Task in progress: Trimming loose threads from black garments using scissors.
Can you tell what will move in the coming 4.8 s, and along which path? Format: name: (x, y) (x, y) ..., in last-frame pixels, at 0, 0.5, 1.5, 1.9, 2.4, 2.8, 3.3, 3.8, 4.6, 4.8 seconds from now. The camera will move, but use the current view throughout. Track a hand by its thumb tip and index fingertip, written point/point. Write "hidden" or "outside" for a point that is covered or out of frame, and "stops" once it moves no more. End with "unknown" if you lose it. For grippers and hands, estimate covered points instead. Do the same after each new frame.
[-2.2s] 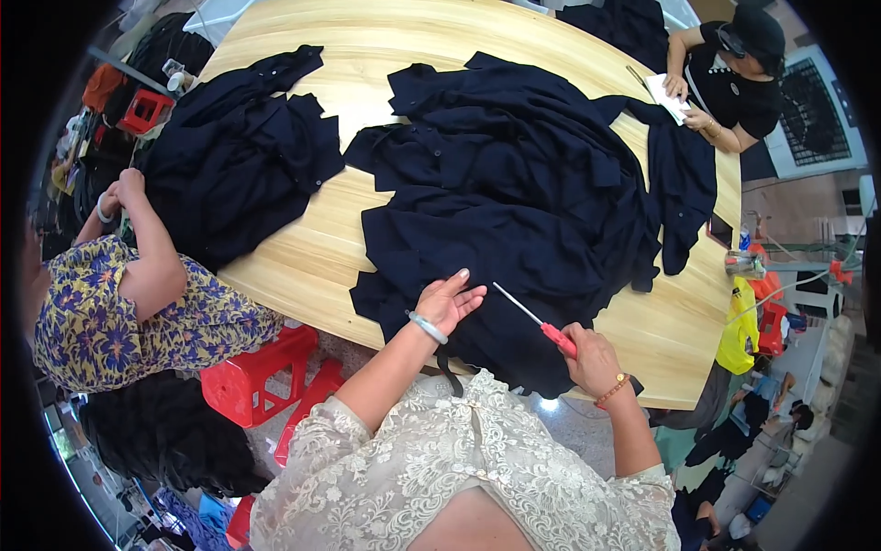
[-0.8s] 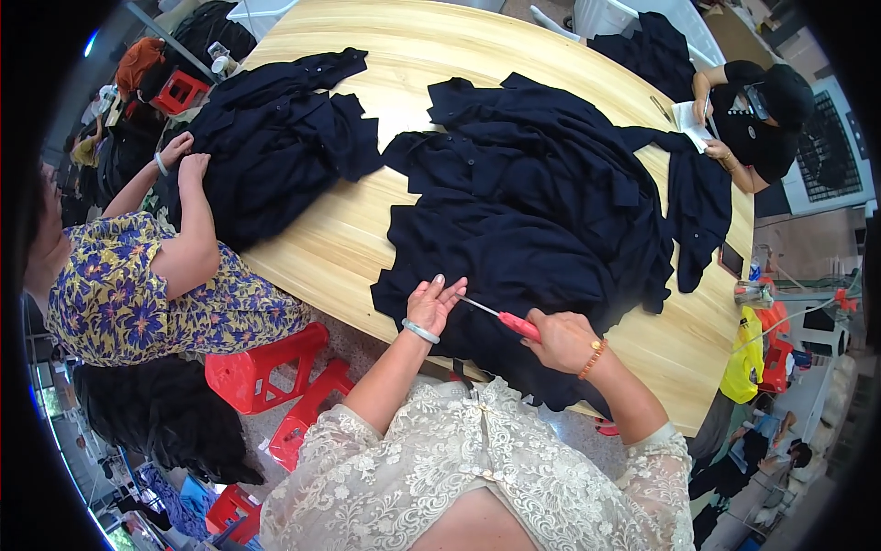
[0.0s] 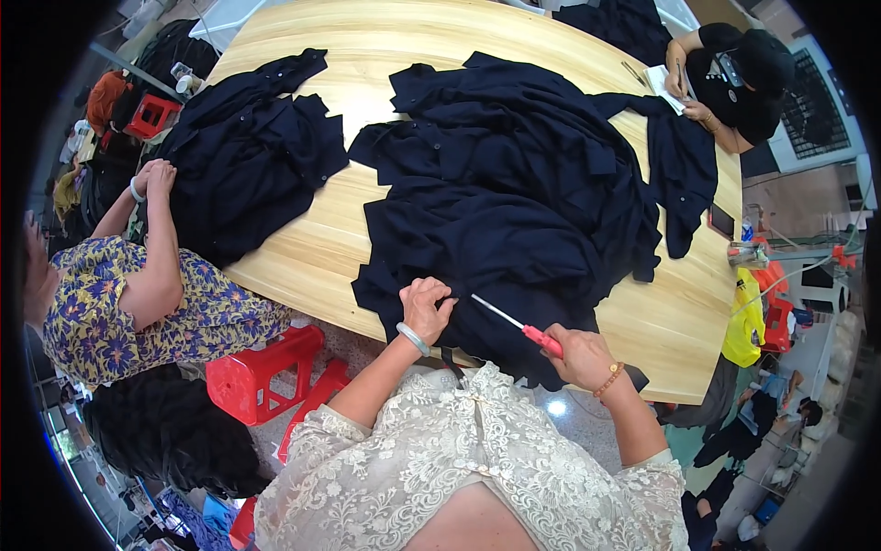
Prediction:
red-handled tool with long metal tip: (533, 333) (499, 309) (528, 296) (541, 332) (504, 336) (485, 331) (611, 162) (496, 313) (623, 278) (615, 279)
black garment: (489, 255) (481, 249) (501, 246) (495, 248) (488, 252) (494, 258) (485, 129) (518, 151) stops
black garment: (509, 354) (509, 354) (509, 354) (509, 354) (509, 354) (509, 354) (509, 354) (518, 290) (503, 298) (500, 294)
left hand: (450, 301)/(444, 294) (467, 305)/(465, 300) (448, 296)/(446, 289) (448, 294)/(449, 286) (427, 266)/(425, 261) (427, 298)/(426, 296) (324, 67)/(321, 53) (411, 313)/(412, 291) (360, 282)/(359, 278) (377, 304)/(372, 292)
right hand: (548, 352)/(553, 340) (506, 334)/(503, 289) (535, 320)/(538, 302) (551, 358)/(562, 342) (522, 360)/(532, 347) (508, 347)/(513, 332) (624, 188)/(621, 159) (497, 346)/(516, 326) (614, 311)/(623, 296) (608, 314)/(616, 298)

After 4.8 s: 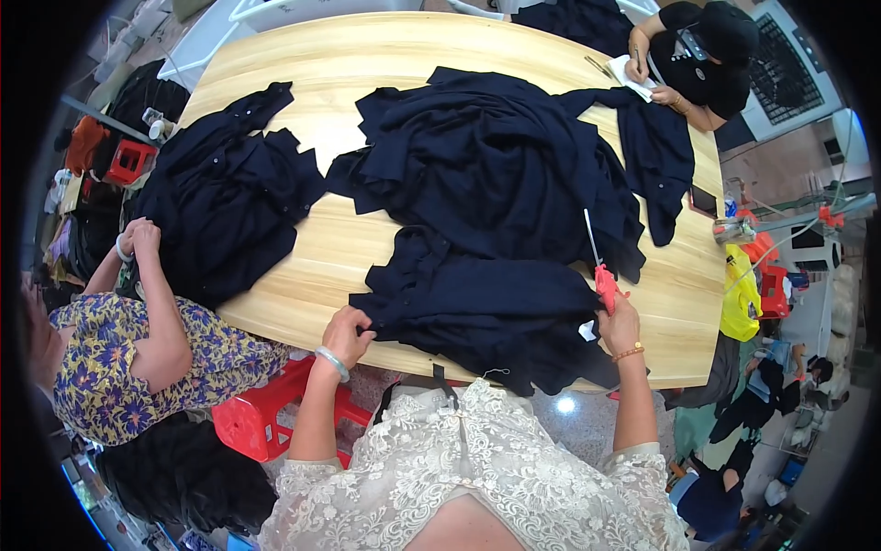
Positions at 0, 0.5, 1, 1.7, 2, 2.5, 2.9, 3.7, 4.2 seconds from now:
red-handled tool with long metal tip: (603, 277) (572, 291) (555, 288) (549, 299) (530, 330) (497, 347) (505, 354) (474, 332) (477, 314)
black garment: (489, 307) (494, 322) (494, 320) (480, 329) (475, 319) (479, 313) (469, 324) (486, 312) (485, 303)
left hand: (371, 330)/(365, 319) (426, 283)/(416, 287) (413, 281)/(402, 295) (402, 286)/(401, 283) (415, 296)/(410, 300) (429, 313)/(425, 319) (403, 305)/(409, 310) (395, 272)/(401, 282) (405, 285)/(403, 299)
right hand: (600, 311)/(606, 295) (577, 311)/(589, 311) (562, 308)/(573, 303) (558, 315)/(565, 303) (550, 341)/(545, 325) (519, 364)/(528, 352) (529, 368)/(528, 355) (496, 343)/(500, 332) (496, 336)/(504, 322)

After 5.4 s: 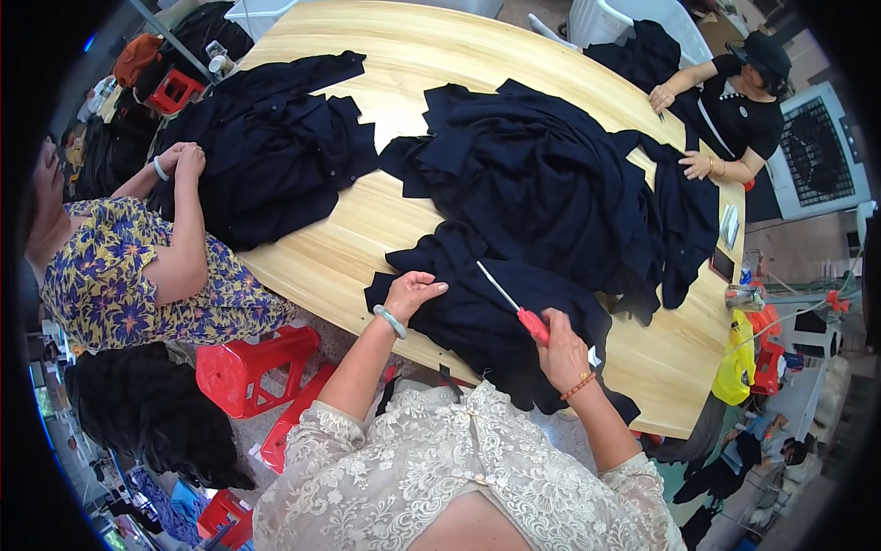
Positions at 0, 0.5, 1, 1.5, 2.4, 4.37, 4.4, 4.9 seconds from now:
red-handled tool with long metal tip: (527, 318) (506, 339) (490, 319) (480, 287) (530, 345) (524, 305) (533, 302) (515, 308)
black garment: (496, 311) (496, 306) (504, 293) (497, 318) (501, 310) (544, 182) stops
black garment: hidden hidden hidden hidden hidden (470, 316) (470, 313) (494, 303)
left hand: (442, 289)/(434, 280) (440, 296)/(429, 292) (452, 296)/(451, 294) (455, 318)/(450, 314) (445, 302)/(444, 296) (352, 259)/(360, 265) (350, 254)/(359, 263) (394, 286)/(367, 256)
right hand: (539, 336)/(547, 319) (522, 356)/(527, 345) (499, 342)/(499, 299) (485, 307)/(495, 300) (536, 367)/(550, 357) (527, 338)/(534, 329) (533, 336)/(541, 326) (507, 343)/(526, 322)

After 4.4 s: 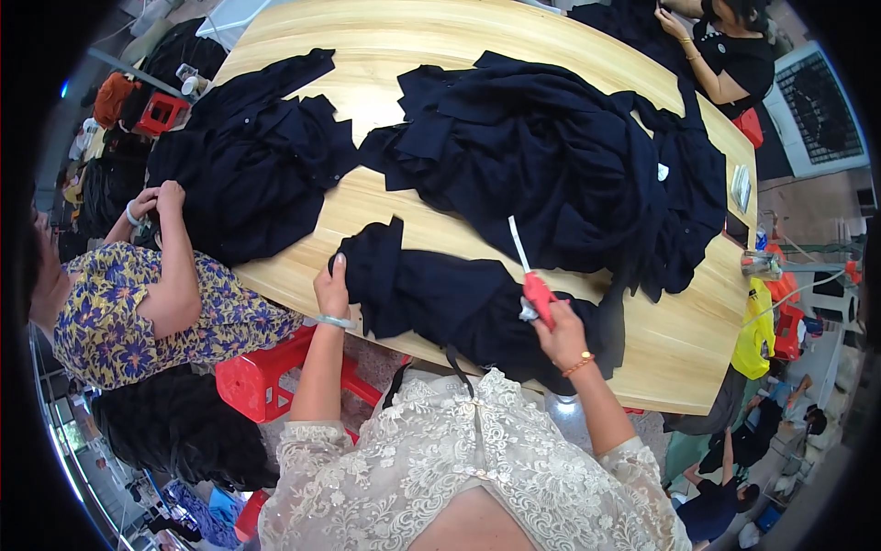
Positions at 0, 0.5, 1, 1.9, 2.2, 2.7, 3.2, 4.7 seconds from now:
red-handled tool with long metal tip: (534, 285) (516, 293) (506, 299) (504, 291) (537, 295) (525, 298) (543, 287) (491, 312)
black garment: (468, 303) (493, 290) (492, 292) (493, 309) (486, 285) (481, 281) (476, 289) (491, 241)
left hand: (341, 254)/(352, 261) (389, 281)/(360, 254) (363, 281)/(369, 273) (372, 279)/(369, 272) (370, 237)/(365, 240) (362, 226)/(365, 228) (324, 280)/(312, 275) (416, 260)/(410, 256)
right hand: (537, 321)/(544, 311) (509, 331)/(528, 308) (513, 341)/(522, 320) (513, 318)/(511, 311) (531, 328)/(546, 313) (505, 337)/(522, 310) (530, 334)/(535, 313) (508, 328)/(500, 310)

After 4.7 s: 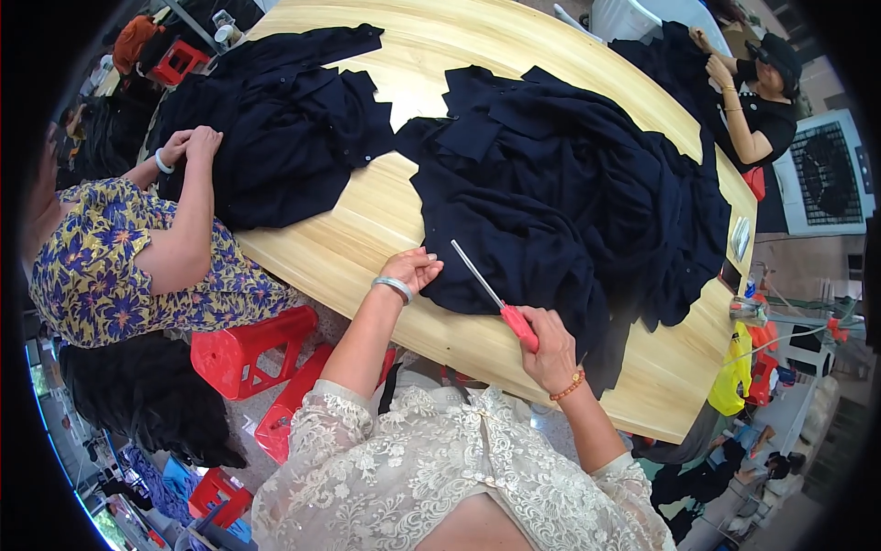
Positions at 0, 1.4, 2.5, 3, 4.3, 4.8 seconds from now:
red-handled tool with long metal tip: (511, 315) (472, 279) (538, 239) (572, 295) (496, 358) (500, 359)
black garment: (509, 248) (508, 247) (506, 235) (506, 272) stops
left hand: (432, 254)/(426, 250) (415, 229)/(415, 231) (409, 257)/(402, 246) (420, 332)/(426, 310) (418, 331)/(418, 307) (426, 317)/(420, 323)
right hand: (524, 333)/(521, 314) (490, 304)/(498, 299) (525, 288)/(539, 265) (568, 325)/(582, 318) (514, 376)/(518, 363) (516, 374)/(519, 361)

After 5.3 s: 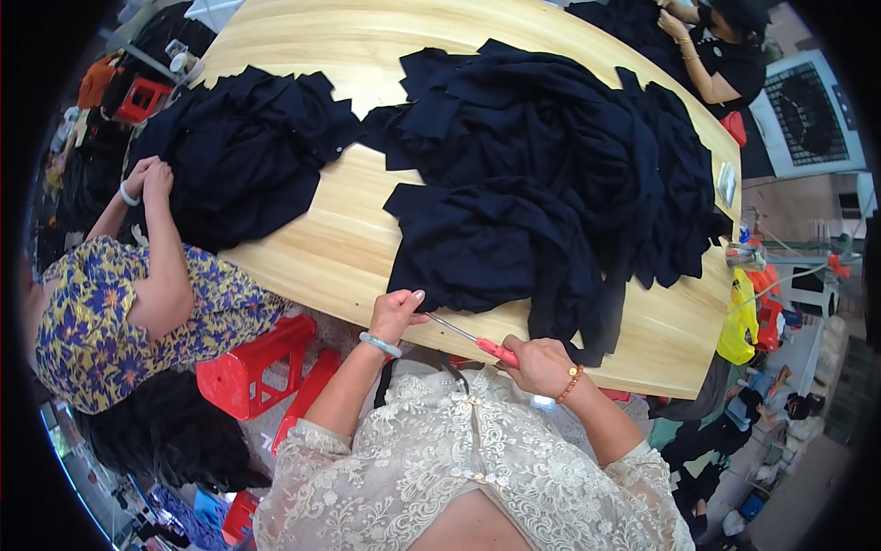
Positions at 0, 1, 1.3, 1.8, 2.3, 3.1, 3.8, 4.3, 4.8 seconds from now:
red-handled tool with long metal tip: (487, 346) (540, 286) (598, 243) (690, 246) (647, 285) (723, 287) (592, 272) (709, 306) (688, 172)
black garment: (489, 248) (518, 228) (553, 173) (431, 166) stops
bunch of black garments: (676, 179) (676, 179) (676, 179) (676, 179) (673, 213) (682, 303) (544, 255) (598, 312) (560, 255)
left hand: (422, 291)/(413, 308) (256, 169)/(270, 161) (351, 48)/(346, 39) (602, 158)/(603, 126) (537, 179)/(539, 157) (658, 315)/(666, 292) (468, 267)/(491, 258) (572, 362)/(595, 355) (478, 318)/(482, 319)
right hand: (506, 367)/(511, 354) (547, 307)/(561, 271) (603, 270)/(615, 245) (661, 255)/(680, 265) (628, 307)/(644, 303) (686, 338)/(700, 305) (570, 315)/(598, 280) (686, 317)/(700, 291) (672, 215)/(679, 198)

